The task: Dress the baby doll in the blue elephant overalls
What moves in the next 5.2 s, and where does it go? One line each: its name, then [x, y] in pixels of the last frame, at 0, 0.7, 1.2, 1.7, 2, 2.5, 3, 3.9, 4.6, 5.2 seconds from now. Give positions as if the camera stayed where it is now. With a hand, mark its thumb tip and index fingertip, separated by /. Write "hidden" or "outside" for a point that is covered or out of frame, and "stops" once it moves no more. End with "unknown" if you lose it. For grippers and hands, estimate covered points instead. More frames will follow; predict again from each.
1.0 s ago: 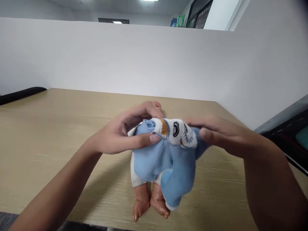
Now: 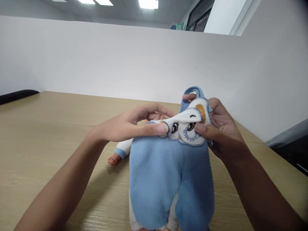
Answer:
blue elephant overalls: [172, 164] [169, 163] [167, 165] [168, 177] [177, 170] [181, 175] [173, 165] [179, 228] [157, 219] [157, 213]
left hand: [168, 131]/[175, 122] [166, 128]/[160, 116] [168, 128]/[168, 119] [170, 147]/[171, 136] [164, 137]/[175, 126] [156, 172]/[152, 165] [165, 148]/[162, 139] outside/[153, 226] [143, 197]/[143, 185] [138, 200]/[138, 184]
right hand: [190, 124]/[204, 118] [212, 106]/[207, 103] [190, 165]/[178, 140] unknown

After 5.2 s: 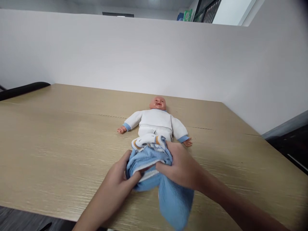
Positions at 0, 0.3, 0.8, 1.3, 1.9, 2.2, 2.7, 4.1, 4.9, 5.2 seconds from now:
blue elephant overalls: [156, 176] [153, 185] [155, 186] [156, 168] [161, 165] [162, 169] [167, 171] [169, 169] [167, 164] [167, 157]
left hand: [142, 167]/[141, 159] [140, 187]/[140, 173] [140, 184]/[139, 170] [137, 158]/[137, 155] [138, 154]/[139, 135] [167, 165]/[165, 151] [166, 165]/[172, 160] [163, 170]/[180, 159] [167, 158]/[168, 160] [154, 170]/[181, 152]
right hand: [156, 162]/[160, 160] [153, 183]/[153, 176] [155, 183]/[150, 168] [154, 169]/[152, 160] [174, 159]/[164, 143] [174, 154]/[167, 147] [180, 165]/[176, 164] [187, 164]/[178, 160] [194, 180]/[179, 176] [187, 155]/[182, 163]

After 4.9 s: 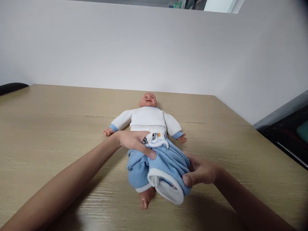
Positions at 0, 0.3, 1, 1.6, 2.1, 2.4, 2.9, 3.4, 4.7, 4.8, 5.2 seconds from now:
blue elephant overalls: [158, 166] [158, 158] [158, 156] [161, 174] [164, 183] [163, 184] [163, 184] [163, 176] [148, 157] stops
left hand: [156, 159]/[160, 160] [142, 175]/[173, 151] [163, 163]/[173, 157] [163, 176]/[167, 169] [157, 191]/[158, 168] [157, 188]/[158, 166] [154, 189]/[159, 168] [151, 182]/[163, 163] [129, 132]/[128, 138] [131, 132]/[129, 138] [132, 145]/[139, 141]
right hand: [187, 183]/[171, 178] [179, 155]/[174, 162] [176, 167]/[169, 160] [160, 185]/[158, 175] [174, 201]/[175, 195] [171, 194]/[170, 183] [169, 194]/[167, 180] [172, 186]/[177, 165] [165, 138]/[161, 137] [165, 139]/[160, 138] [166, 142]/[159, 135]

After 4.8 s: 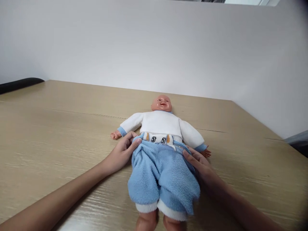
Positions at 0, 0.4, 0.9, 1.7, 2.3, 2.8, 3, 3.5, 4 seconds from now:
blue elephant overalls: [162, 170] [165, 173] [164, 172] [161, 162] [163, 164] [164, 165] [163, 167] [160, 167] [164, 166]
baby doll: [161, 137] [162, 138] [163, 140] [162, 140] [162, 142] stops
left hand: [143, 138]/[139, 145] [146, 156]/[152, 150] [144, 145]/[141, 147] [145, 128]/[144, 132] [138, 153]/[140, 143] [140, 136]/[137, 138] [142, 137]/[142, 135] [142, 132]/[141, 137] [141, 131]/[145, 130]
right hand: [182, 150]/[174, 147] [184, 154]/[174, 144] [189, 149]/[186, 151] [181, 131]/[175, 131] [186, 155]/[182, 150] unknown

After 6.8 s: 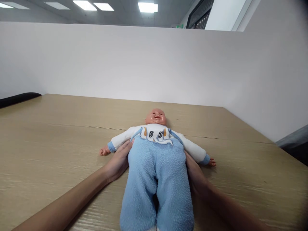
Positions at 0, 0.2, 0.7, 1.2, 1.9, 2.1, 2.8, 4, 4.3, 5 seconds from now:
left hand: [138, 139]/[142, 137] [137, 137]/[141, 137] [134, 137]/[133, 144] [132, 135]/[133, 139] [131, 139]/[132, 141] [129, 141]/[131, 143] [118, 135]/[122, 138] [138, 121]/[134, 128] unknown

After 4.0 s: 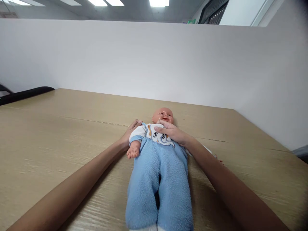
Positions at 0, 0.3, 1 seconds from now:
right hand: [153, 128]/[159, 130] [156, 127]/[161, 128] [161, 124]/[164, 125]

